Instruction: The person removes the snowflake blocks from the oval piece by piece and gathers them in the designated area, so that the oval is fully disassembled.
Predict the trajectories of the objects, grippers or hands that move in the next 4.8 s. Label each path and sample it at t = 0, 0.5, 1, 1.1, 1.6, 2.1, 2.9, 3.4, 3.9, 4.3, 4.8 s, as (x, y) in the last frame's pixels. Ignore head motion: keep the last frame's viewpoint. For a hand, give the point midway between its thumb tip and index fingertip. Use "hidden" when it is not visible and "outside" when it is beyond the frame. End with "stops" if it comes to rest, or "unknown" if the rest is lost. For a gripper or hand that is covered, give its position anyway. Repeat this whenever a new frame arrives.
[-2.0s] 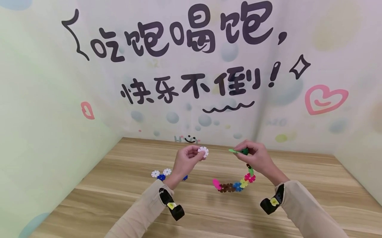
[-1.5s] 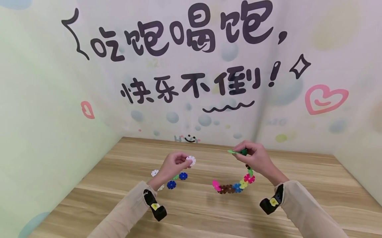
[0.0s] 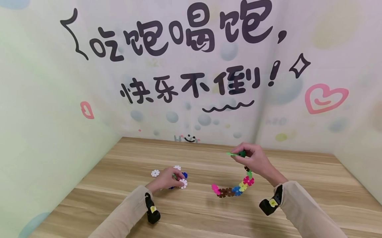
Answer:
multicolored snowflake block chain: (236, 191) (237, 192) (234, 192) (234, 193) (232, 195) (228, 196) (224, 190) (228, 188) (231, 191) (238, 189) (237, 190)
light green snowflake block: (231, 154) (231, 154) (230, 156) (230, 156) (225, 158) (221, 160) (220, 156) (219, 156) (201, 154) (186, 153) (167, 157)
dark green snowflake block: (242, 154) (241, 154) (239, 155) (239, 155) (235, 157) (232, 159) (227, 155) (227, 156) (231, 154) (239, 154) (237, 156)
brown snowflake block: hidden hidden hidden hidden hidden hidden (236, 167) (238, 168) (243, 168) (250, 167) (249, 169)
light green snowflake block: (249, 175) (250, 175) (247, 175) (247, 175) (244, 177) (240, 179) (236, 174) (239, 174) (244, 175) (250, 174) (249, 176)
left hand: (184, 182) (184, 184) (195, 168) (200, 165) (218, 158) (219, 160) (215, 156) (218, 156) unknown
right hand: (232, 156) (232, 156) (230, 156) (229, 157) (227, 159) (222, 161) (226, 156) (226, 156) (232, 155) (238, 154) (237, 156)

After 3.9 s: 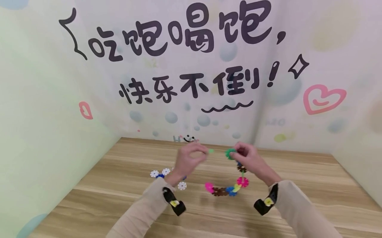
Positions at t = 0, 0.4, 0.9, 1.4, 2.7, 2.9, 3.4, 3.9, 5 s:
multicolored snowflake block chain: (230, 191) (237, 190) (236, 191) (237, 191) (233, 190) (232, 190) (228, 190) (228, 191) (241, 181)
light green snowflake block: (200, 155) (185, 153) (166, 157) (161, 162) (160, 167) stops
dark green snowflake block: (230, 154) (238, 154) (236, 156) (236, 157) (233, 157) (231, 157) (225, 160) (224, 161) (218, 154)
light blue snowflake block: hidden hidden hidden hidden (241, 166) (240, 166) (233, 168) (233, 169) (226, 156)
brown snowflake block: (242, 168) (249, 168) (248, 170) (247, 170) (245, 170) (243, 170) (237, 172) (237, 172) (235, 155)
right hand: (231, 155) (237, 154) (236, 157) (236, 158) (233, 158) (231, 158) (225, 161) (224, 161) (225, 157)

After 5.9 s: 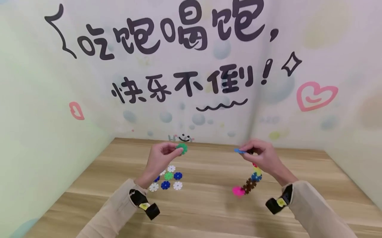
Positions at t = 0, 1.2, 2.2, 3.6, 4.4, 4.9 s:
multicolored snowflake block chain: (255, 177) (249, 180) (245, 182) (229, 189) (238, 179) (238, 180)
dark green snowflake block: (182, 148) (145, 183) stops
light blue snowflake block: (239, 151) (234, 152) (229, 154) (218, 158) stops
brown snowflake block: (250, 151) (244, 152) (239, 153) hidden (224, 156) (224, 156)
left hand: (181, 148) (145, 181) (157, 165) (214, 157) stops
right hand: (240, 153) (234, 154) (229, 156) (220, 158) stops

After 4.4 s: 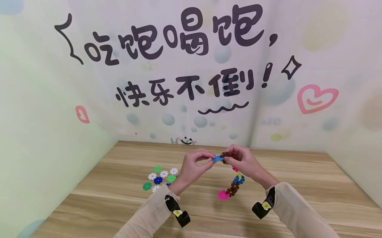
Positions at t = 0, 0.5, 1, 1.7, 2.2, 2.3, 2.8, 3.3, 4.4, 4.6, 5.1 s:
multicolored snowflake block chain: (239, 180) (239, 181) (261, 178) (256, 177) (252, 179) (252, 180) (249, 180) (250, 180) (241, 183) (239, 183) (236, 184)
light blue snowflake block: (217, 159) (218, 159) (178, 148) (175, 160) (152, 167) (149, 169) (143, 179) stops
brown snowflake block: (226, 158) (225, 157) (251, 152) (244, 153) (240, 155) (239, 156) (237, 156) (237, 157) (226, 163) (224, 163) (221, 164)
left hand: (215, 160) (216, 160) (178, 150) (175, 160) (153, 166) (149, 167) (143, 176) (142, 177) (198, 161) (211, 163) (217, 165)
right hand: (223, 158) (224, 158) (250, 153) (244, 154) (240, 156) (239, 156) (237, 156) (238, 158) (226, 163) (223, 164) (220, 165)

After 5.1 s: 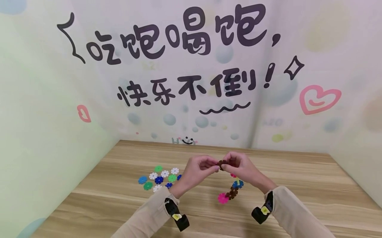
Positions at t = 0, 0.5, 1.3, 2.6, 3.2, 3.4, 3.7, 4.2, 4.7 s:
multicolored snowflake block chain: (238, 184) (236, 176) (242, 177) (265, 170) (259, 174) (257, 175) (255, 177) stops
brown snowflake block: (222, 165) (217, 159) (216, 159) (182, 150) (176, 159) (167, 162) (153, 167) (147, 167) (147, 169)
light green snowflake block: hidden (224, 161) (224, 160) (250, 153) (244, 156) (243, 158) (241, 159) (239, 160) (238, 160)
left hand: (218, 166) (214, 161) (213, 161) (183, 151) (174, 159) (166, 161) (154, 166) (147, 166) (147, 167)
right hand: (221, 165) (221, 161) (224, 161) (249, 156) (244, 158) (242, 159) (239, 161) (238, 161) (236, 162)

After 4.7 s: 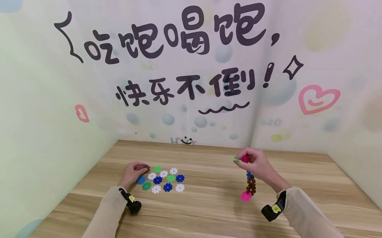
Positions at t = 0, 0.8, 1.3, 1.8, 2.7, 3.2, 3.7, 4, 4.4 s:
multicolored snowflake block chain: (251, 177) (246, 177) (242, 177) (240, 178) (238, 174) (237, 174) (255, 167) (252, 167) (250, 170)
light green snowflake block: (237, 160) (233, 160) (228, 160) (224, 162) (220, 158) (218, 159) (196, 153) (191, 158) (183, 156)
left hand: (145, 167) (154, 157) (196, 154) (221, 161) (215, 159) (218, 159) (200, 155) (193, 159) (185, 156)
right hand: (235, 162) (231, 161) (226, 162) (224, 163) (224, 157) (223, 158) (241, 149) (240, 151) (239, 155)

